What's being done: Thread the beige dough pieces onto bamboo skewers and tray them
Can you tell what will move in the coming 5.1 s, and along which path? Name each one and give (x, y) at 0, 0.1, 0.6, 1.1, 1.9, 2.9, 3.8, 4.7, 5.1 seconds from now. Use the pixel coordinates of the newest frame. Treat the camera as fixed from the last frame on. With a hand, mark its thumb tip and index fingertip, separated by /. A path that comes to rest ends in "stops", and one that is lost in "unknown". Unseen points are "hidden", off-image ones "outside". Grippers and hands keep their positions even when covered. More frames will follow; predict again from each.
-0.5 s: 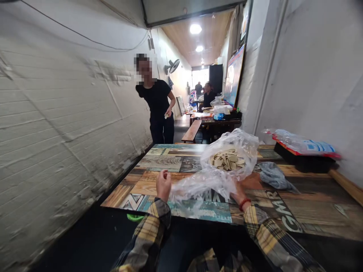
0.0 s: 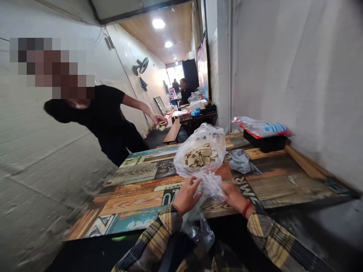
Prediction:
empty clear plastic bag: (205, 198) (216, 200) (239, 221) (194, 205) (160, 206) (153, 191) (158, 172) (164, 170) (164, 174)
left hand: (201, 196)/(203, 180) (208, 196)/(209, 178) (216, 190)/(217, 193) (178, 178)/(178, 179) (155, 190)/(157, 184) (166, 196)/(163, 183) (168, 184)/(161, 170) (171, 175)/(166, 168) (168, 176)/(165, 169)
right hand: (217, 189)/(216, 194) (225, 192)/(224, 197) (251, 201)/(242, 195) (227, 181)/(222, 171) (183, 193)/(177, 184) (171, 180)/(167, 176) (169, 172)/(169, 166) (171, 180)/(171, 172) (180, 185)/(174, 178)

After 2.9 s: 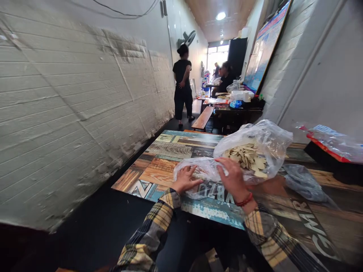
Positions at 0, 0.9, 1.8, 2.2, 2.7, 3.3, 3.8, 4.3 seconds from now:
empty clear plastic bag: (200, 176) (195, 157) (204, 157) (204, 161) (200, 157) (200, 160) (197, 159) (197, 153)
gray cloth rag: (305, 183) (305, 183) (305, 183) (305, 183) (294, 173) (226, 130) (208, 153) (214, 143)
left hand: (200, 181)/(197, 167) (200, 169)/(194, 153) (205, 162)/(200, 153) (203, 162)/(201, 154) (210, 162)/(208, 152) (213, 169)/(208, 153) (210, 168)/(206, 154) (205, 158)/(206, 152)
right hand: (216, 170)/(210, 164) (202, 158)/(202, 151) (207, 168)/(207, 159) (224, 179)/(218, 169) (289, 180)/(291, 172) (229, 139)/(226, 133) (210, 149)/(209, 144) (226, 169)/(221, 159)

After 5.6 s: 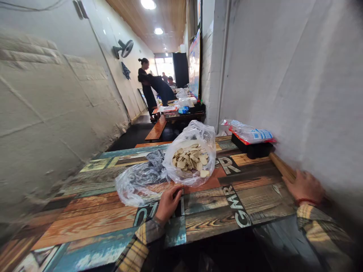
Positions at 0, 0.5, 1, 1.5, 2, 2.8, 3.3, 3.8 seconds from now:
bundle of bamboo skewers: hidden hidden (284, 181) (248, 174) (237, 163) (237, 167) stops
single bamboo skewer: hidden hidden hidden hidden hidden hidden (263, 193) (234, 213)
left hand: (181, 191)/(184, 187) (182, 189)/(184, 185) (183, 192)/(184, 190) (183, 195)/(185, 193) (183, 195)/(185, 193) (183, 198)/(186, 195) (183, 199)/(186, 197) (185, 205)/(187, 194)

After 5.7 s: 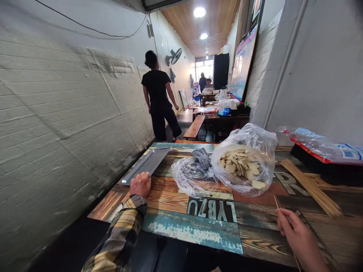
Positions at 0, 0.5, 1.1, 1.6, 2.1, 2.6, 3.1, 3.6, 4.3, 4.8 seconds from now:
single bamboo skewer: hidden hidden (290, 246) (295, 250) (303, 229) (288, 198) (291, 203) (288, 205) (289, 205) (282, 203)
rectangular metal tray: (145, 166) (179, 176) (176, 177) (170, 170) stops
left hand: (150, 176)/(150, 178) (167, 203)/(168, 204) (198, 192)/(198, 178) (181, 183)/(188, 178) (245, 180)/(248, 180) (256, 185)/(259, 179) (258, 177)/(250, 177) (260, 181)/(252, 176) (261, 181)/(253, 175) (253, 175)/(248, 172)

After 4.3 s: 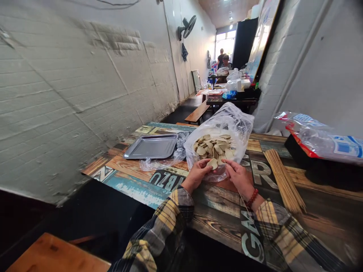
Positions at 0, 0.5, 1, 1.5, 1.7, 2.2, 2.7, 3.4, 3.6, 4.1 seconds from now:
single bamboo skewer: (239, 193) (229, 190) (224, 187) (224, 187) (225, 187) (225, 189) (226, 188) (225, 187) (225, 188) (225, 190)
beige dough piece: (212, 164) (207, 158) (206, 157) (207, 158) (208, 159) stops
left hand: (215, 167)/(215, 161) (209, 160)/(210, 157) (208, 158)/(209, 157) (209, 160)/(209, 157) (209, 161)/(210, 158) (208, 162)/(211, 159) (211, 164)/(212, 162) (210, 160)/(211, 162) (209, 160)/(209, 166) (208, 160)/(207, 167)
right hand: (225, 164)/(221, 160) (217, 170)/(214, 166) (216, 172)/(212, 170) (214, 173)/(211, 169) (215, 173)/(211, 169) (214, 173)/(211, 170) (215, 172)/(210, 171) (214, 171)/(212, 173) stops

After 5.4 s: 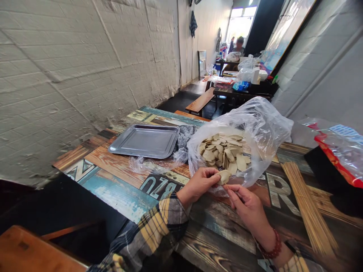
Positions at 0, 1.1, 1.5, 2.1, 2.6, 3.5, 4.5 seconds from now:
single bamboo skewer: (242, 218) (243, 218) (243, 218) (242, 219) (240, 216) (245, 222) (250, 224)
beige dough piece: (223, 177) (225, 176) (226, 177) (226, 177) (221, 172) (228, 175) (232, 174)
left hand: (225, 176)/(222, 183) (224, 178)/(224, 185) (225, 179)/(224, 187) (229, 179)/(228, 183) (223, 170)/(219, 180) (218, 163)/(219, 161) (212, 157)/(205, 160)
right hand: (228, 191)/(223, 189) (228, 189)/(227, 197) (228, 188)/(228, 198) (229, 187)/(225, 191) (226, 190)/(221, 191) (232, 184)/(229, 189) (236, 184)/(231, 189)

